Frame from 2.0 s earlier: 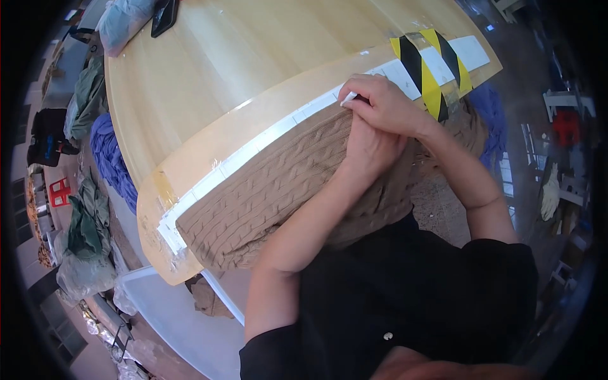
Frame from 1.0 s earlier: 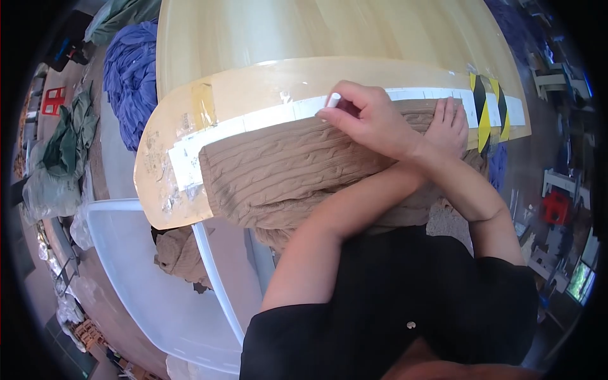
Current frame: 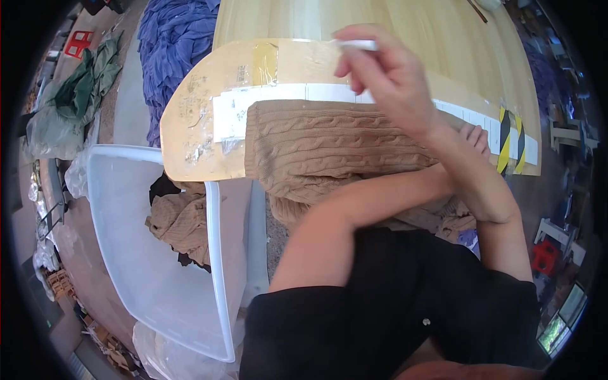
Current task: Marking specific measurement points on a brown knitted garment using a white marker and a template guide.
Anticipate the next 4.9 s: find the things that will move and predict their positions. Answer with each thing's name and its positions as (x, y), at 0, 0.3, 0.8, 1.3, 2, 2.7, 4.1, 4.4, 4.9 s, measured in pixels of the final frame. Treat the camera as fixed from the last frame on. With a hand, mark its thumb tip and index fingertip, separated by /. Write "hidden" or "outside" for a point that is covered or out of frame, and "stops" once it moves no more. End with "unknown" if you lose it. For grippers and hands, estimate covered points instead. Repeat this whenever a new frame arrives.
white marker: (357, 45) (378, 183) (384, 174) hidden hidden hidden hidden hidden hidden
brown cable-knit sweater: (342, 152) (357, 160) (352, 153) (417, 126) (405, 141) (432, 77) (417, 109) (427, 54) (425, 60)
left hand: (483, 171)/(484, 147) (285, 197)/(284, 197) (261, 201)/(260, 204) (384, 198)/(392, 184) (358, 184)/(352, 186) unknown
right hand: (351, 65)/(343, 59) (388, 206)/(385, 198) (388, 194)/(388, 188) unknown

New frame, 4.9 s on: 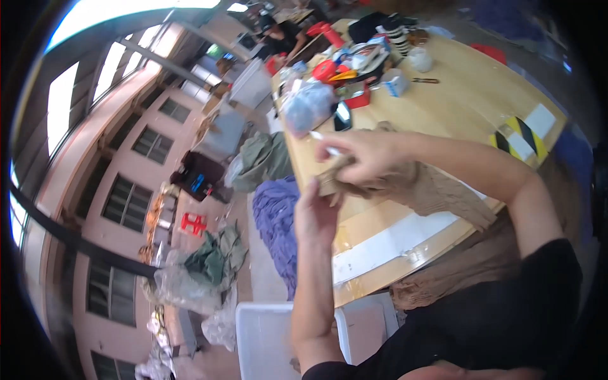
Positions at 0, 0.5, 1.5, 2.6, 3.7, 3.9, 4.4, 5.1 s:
white marker: (325, 143) (399, 70) (427, 89) (495, 151) (500, 157) (497, 159) (495, 166) (495, 170)
brown cable-knit sweater: (409, 180) (378, 163) (356, 169) (396, 192) (407, 193) (400, 194) stops
left hand: (312, 181)/(322, 174) (269, 175)/(277, 164) (262, 200)/(266, 197) (339, 267)/(340, 269) (412, 216)/(412, 208) (488, 190)/(491, 180) (490, 197)/(493, 184) (509, 209)/(502, 186)
right hand: (335, 172)/(319, 157) (407, 94)/(402, 87) (432, 115)/(429, 110) (505, 165)/(495, 161) (504, 165)/(495, 164) (501, 166)/(491, 164) (500, 171)/(491, 168) (495, 175)/(492, 173)

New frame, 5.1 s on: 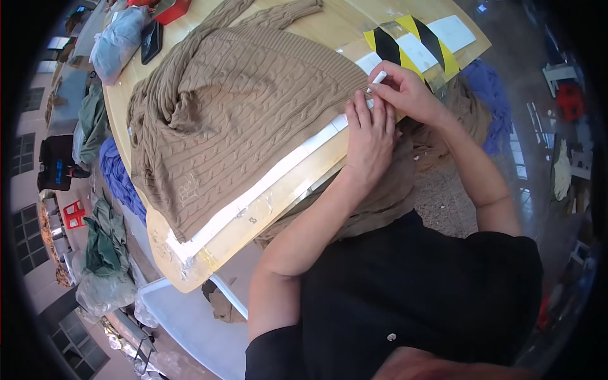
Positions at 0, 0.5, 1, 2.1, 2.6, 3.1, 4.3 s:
white marker: (377, 81) (337, 100) (293, 133) (220, 189) (204, 210) (268, 87) (406, 69)
left hand: (397, 133)/(387, 102) (388, 125)/(386, 103) (393, 123)/(384, 96) (405, 114)/(392, 89) (409, 112)/(399, 86) (406, 115)/(397, 92) unknown
right hand: (376, 88)/(371, 84) (339, 110)/(339, 104) (291, 142)/(292, 135) (223, 200)/(225, 195) (206, 214)/(206, 210) (268, 92)/(263, 88) (395, 69)/(391, 59)

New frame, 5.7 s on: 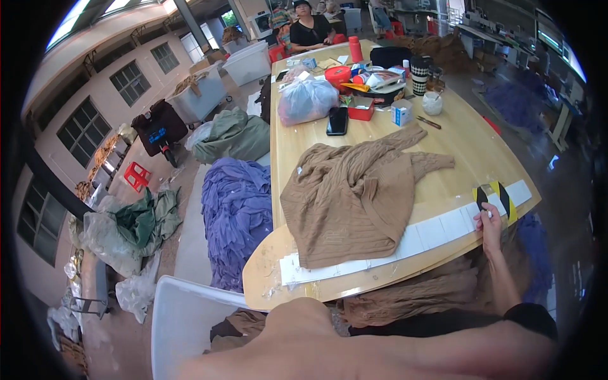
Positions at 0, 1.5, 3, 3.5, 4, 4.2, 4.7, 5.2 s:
white marker: (487, 213) (475, 219) (429, 283) (438, 305) (380, 312) (409, 287) (384, 333) (384, 310)
brown cable-knit sweater: (351, 199) (351, 199) (236, 359) (266, 357) stops
brown cable-knit sweater: (413, 296) (413, 296) (405, 308) (403, 316) (408, 323) (379, 332) (425, 300) (386, 318)
right hand: (480, 216)/(479, 211) (470, 219)/(469, 212) (435, 304)/(427, 296) (442, 326)/(433, 318) (383, 332)/(374, 329) (412, 310)/(402, 297) (394, 346)/(383, 334) unknown

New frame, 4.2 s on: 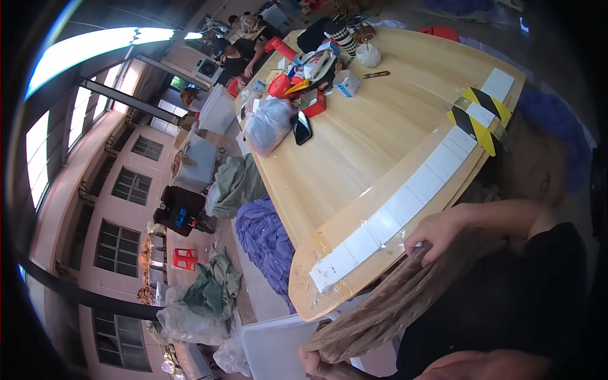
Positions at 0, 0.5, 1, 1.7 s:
white marker: (417, 244) (380, 308) (385, 282) (389, 254)
brown cable-knit sweater: (399, 299) (437, 250) (410, 279) (412, 276)
left hand: (322, 350)/(325, 330) (374, 311)/(374, 298) (359, 293)/(364, 285) (367, 282)/(369, 278)
right hand: (427, 267)/(415, 256) (395, 317)/(380, 308) unknown

